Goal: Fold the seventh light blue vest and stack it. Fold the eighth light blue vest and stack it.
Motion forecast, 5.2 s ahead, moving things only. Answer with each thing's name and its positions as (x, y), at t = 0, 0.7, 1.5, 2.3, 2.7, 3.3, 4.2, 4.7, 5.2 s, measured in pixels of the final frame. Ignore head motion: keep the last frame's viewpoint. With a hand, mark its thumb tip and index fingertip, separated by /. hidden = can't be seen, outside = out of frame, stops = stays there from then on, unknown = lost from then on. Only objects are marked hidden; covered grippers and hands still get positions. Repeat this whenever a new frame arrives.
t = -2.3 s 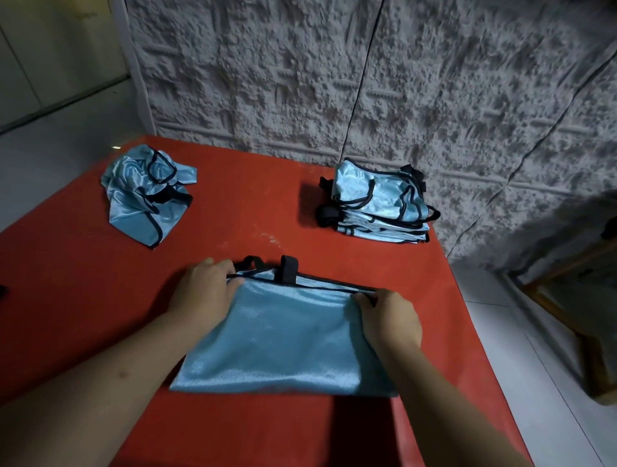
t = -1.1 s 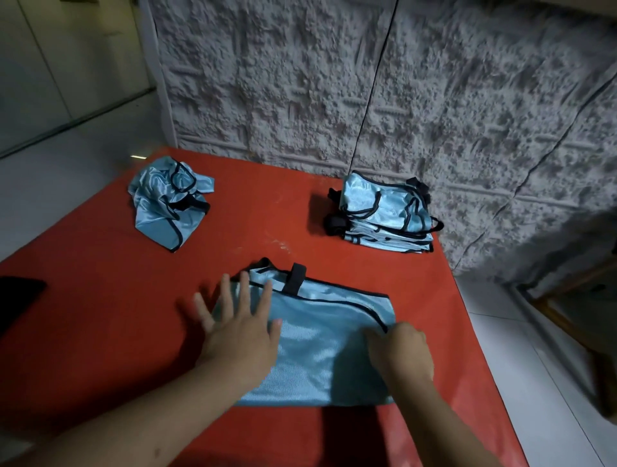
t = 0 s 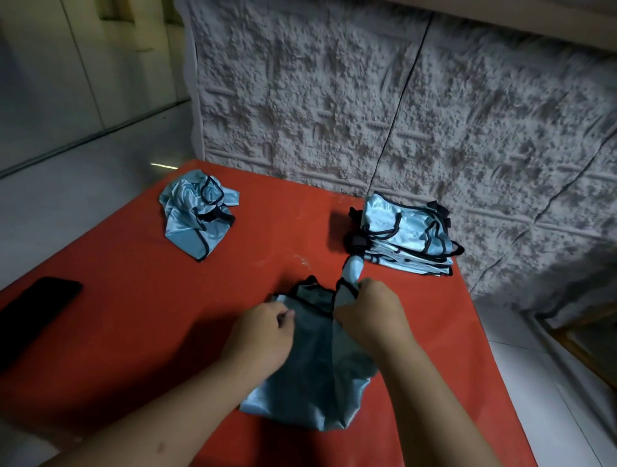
light blue vest with black trim: (313, 358) (307, 355) (300, 350) (341, 324) (415, 243) (416, 224) stops
light blue vest with black trim: (198, 212) (198, 212) (198, 212) (198, 212) (198, 212) (198, 212) hidden hidden (308, 295)
left hand: (288, 310)/(282, 330) (279, 400)/(266, 332) (263, 347)/(237, 317) (283, 301)/(299, 299) (366, 239)/(373, 218) (364, 210)/(364, 210) unknown
right hand: (346, 307)/(355, 302) (331, 318)/(355, 302) (328, 347)/(347, 348) (371, 326)/(369, 325) (443, 248)/(446, 247) (447, 223)/(467, 223) unknown

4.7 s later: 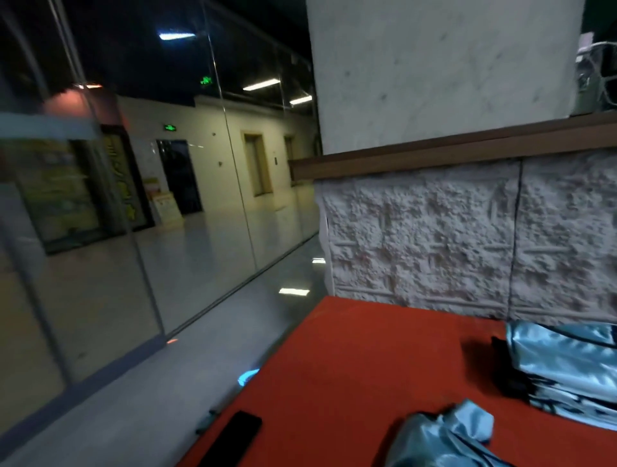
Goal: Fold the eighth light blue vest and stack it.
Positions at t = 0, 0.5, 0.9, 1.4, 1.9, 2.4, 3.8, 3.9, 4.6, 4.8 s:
light blue vest with black trim: hidden (470, 455) outside outside outside outside outside outside outside outside

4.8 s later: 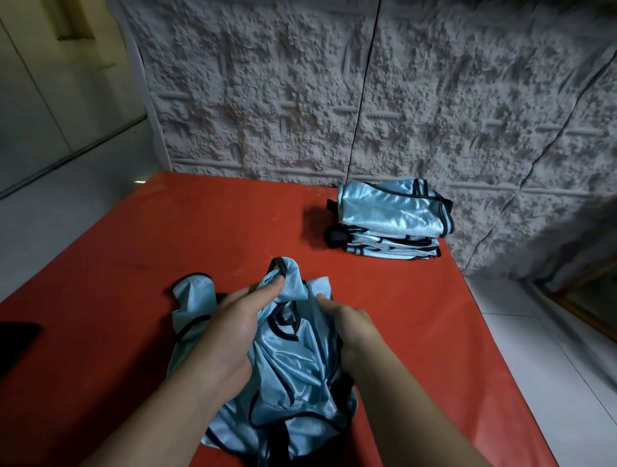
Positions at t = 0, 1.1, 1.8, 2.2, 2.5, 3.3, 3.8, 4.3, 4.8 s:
light blue vest with black trim: (284, 371) outside hidden hidden hidden hidden hidden hidden hidden
left hand: (287, 280)/(305, 289) (187, 78)/(242, 164) unknown
right hand: (313, 302)/(313, 315) (535, 46)/(487, 133) unknown

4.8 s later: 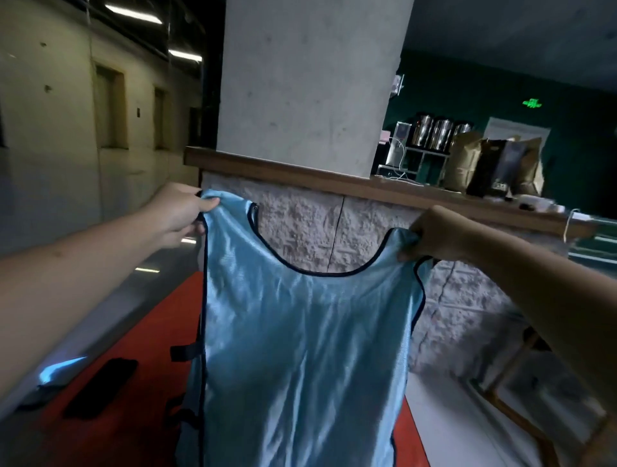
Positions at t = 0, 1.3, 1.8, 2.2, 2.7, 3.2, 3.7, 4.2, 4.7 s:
light blue vest with black trim: (304, 356) (341, 335) (321, 324) (321, 324) (312, 309) (314, 308) (332, 326) (303, 357) (282, 374)
left hand: (219, 204)/(221, 204) (363, 204)/(331, 220) (377, 189)/(355, 205) (383, 207)/(363, 188) (369, 169)/(354, 179) (376, 152)/(362, 153) (324, 118)/(331, 127) (225, 176)/(230, 162) (214, 227)/(219, 220)
right hand: (397, 261)/(415, 254) (427, 201)/(392, 188) (401, 212)/(400, 192) (397, 187)/(400, 179) (420, 188)/(428, 206) (436, 168)/(404, 177) (437, 165)/(434, 168) (451, 183)/(453, 183) (387, 241)/(384, 241)

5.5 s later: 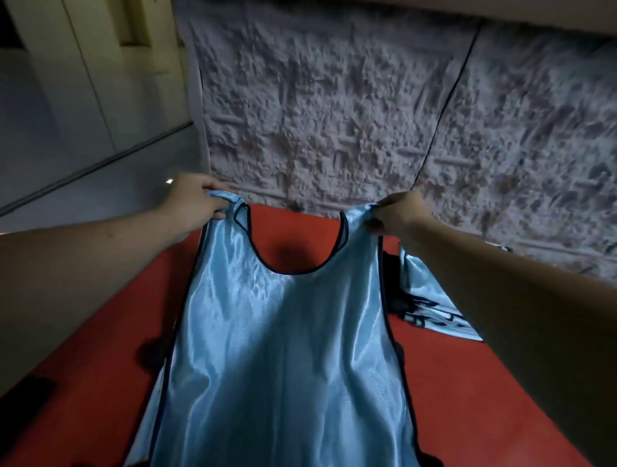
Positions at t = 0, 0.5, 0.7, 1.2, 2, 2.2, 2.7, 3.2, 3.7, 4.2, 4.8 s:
light blue vest with black trim: (284, 366) (282, 388) (282, 388) (282, 388) (276, 378) (275, 375) (275, 376) (269, 376) (267, 376) (272, 369) (274, 372)
left hand: (226, 205)/(230, 198) (232, 292)/(230, 261) (206, 396)/(207, 359) outside outside outside outside outside outside outside outside
right hand: (366, 218)/(371, 217) (332, 304)/(335, 268) (363, 446)/(352, 395) outside outside outside outside outside outside outside outside

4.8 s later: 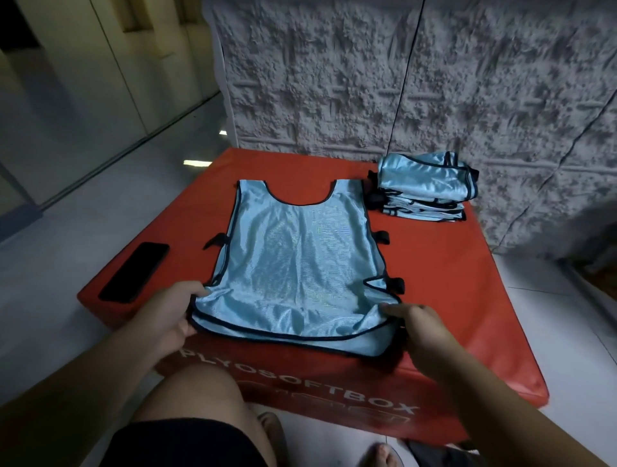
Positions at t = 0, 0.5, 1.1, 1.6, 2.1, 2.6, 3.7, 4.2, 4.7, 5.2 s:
light blue vest with black trim: (297, 270) (301, 266) (302, 268) (296, 282) (291, 267) (290, 282) (306, 267) (300, 261) (306, 266) (307, 264)
left hand: (209, 299)/(219, 295) (198, 305)/(206, 300) (192, 323)/(208, 301) (180, 328)/(196, 317) (165, 333)/(186, 283) (173, 330)/(165, 331) (240, 206)/(237, 213) (272, 228)/(268, 223) (257, 226)/(250, 215) (251, 268)/(235, 250)
right hand: (376, 311)/(376, 314) (400, 343)/(401, 338) (406, 334)/(398, 305) (414, 346)/(406, 315) (439, 347)/(411, 313) (441, 331)/(432, 339) (373, 206)/(375, 209) (323, 241)/(327, 222) (353, 246)/(368, 230) (370, 258)/(384, 267)

